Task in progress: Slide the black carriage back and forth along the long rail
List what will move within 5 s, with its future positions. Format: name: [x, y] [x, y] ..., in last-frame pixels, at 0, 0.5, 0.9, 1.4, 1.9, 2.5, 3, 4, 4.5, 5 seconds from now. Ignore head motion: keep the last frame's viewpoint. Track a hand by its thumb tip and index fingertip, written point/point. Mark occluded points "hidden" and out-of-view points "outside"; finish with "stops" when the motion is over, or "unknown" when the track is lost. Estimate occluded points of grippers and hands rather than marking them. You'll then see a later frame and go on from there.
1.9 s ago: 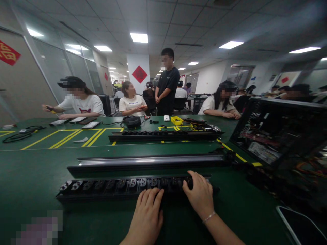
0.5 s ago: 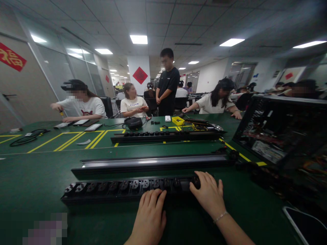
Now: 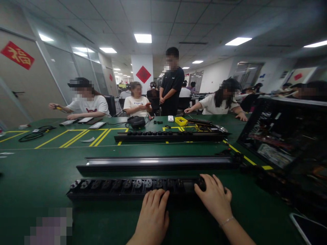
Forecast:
black socket module: [201, 183] [204, 183] [206, 182] [209, 182] [212, 182] [212, 181] [216, 182] [220, 181] [222, 181] [244, 180]
right hand: [198, 184]/[200, 176] [201, 184]/[205, 175] [204, 184]/[208, 174] [205, 184]/[209, 174] [209, 184]/[211, 174] [209, 182]/[210, 173] [213, 183]/[212, 174] [217, 182]/[217, 175] [219, 181]/[219, 175] [237, 178]/[245, 177]

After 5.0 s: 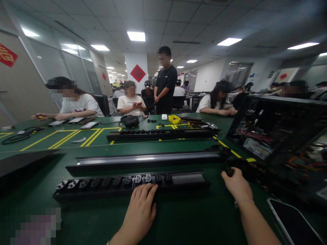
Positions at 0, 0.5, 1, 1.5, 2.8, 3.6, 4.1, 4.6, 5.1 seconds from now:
black socket module: [229, 171] [237, 168] hidden hidden hidden hidden hidden hidden hidden
black socket module: [168, 178] [168, 178] [168, 178] [169, 178] [178, 176] [184, 175] [188, 174] [190, 174] [193, 173]
right hand: [223, 170]/[231, 169] [234, 170]/[241, 163] [166, 180]/[164, 173] [168, 179]/[167, 174] [176, 177]/[177, 167] [181, 176]/[184, 167] [184, 176]/[189, 167] [187, 175]/[191, 167] [192, 175]/[192, 165]

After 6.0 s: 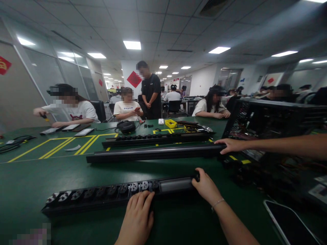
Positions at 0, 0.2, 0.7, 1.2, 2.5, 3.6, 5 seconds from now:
black socket module: [196, 176] [198, 176] [199, 177] [201, 177] [223, 176] [226, 180] [226, 180]
black socket module: [155, 185] [155, 185] [155, 185] [155, 185] [155, 185] [156, 185] [181, 180]
right hand: [195, 179]/[195, 170] [196, 178]/[198, 170] [198, 178]/[199, 172] [199, 179]/[197, 173] [221, 177]/[223, 175] [154, 189]/[154, 178] [178, 182]/[181, 174]

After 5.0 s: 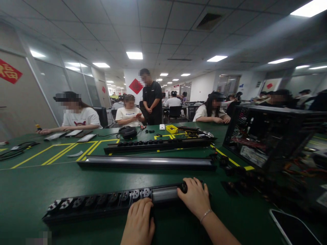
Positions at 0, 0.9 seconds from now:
black socket module: [183, 187] [197, 184]
right hand: [180, 189]/[183, 181] [194, 186]/[196, 176]

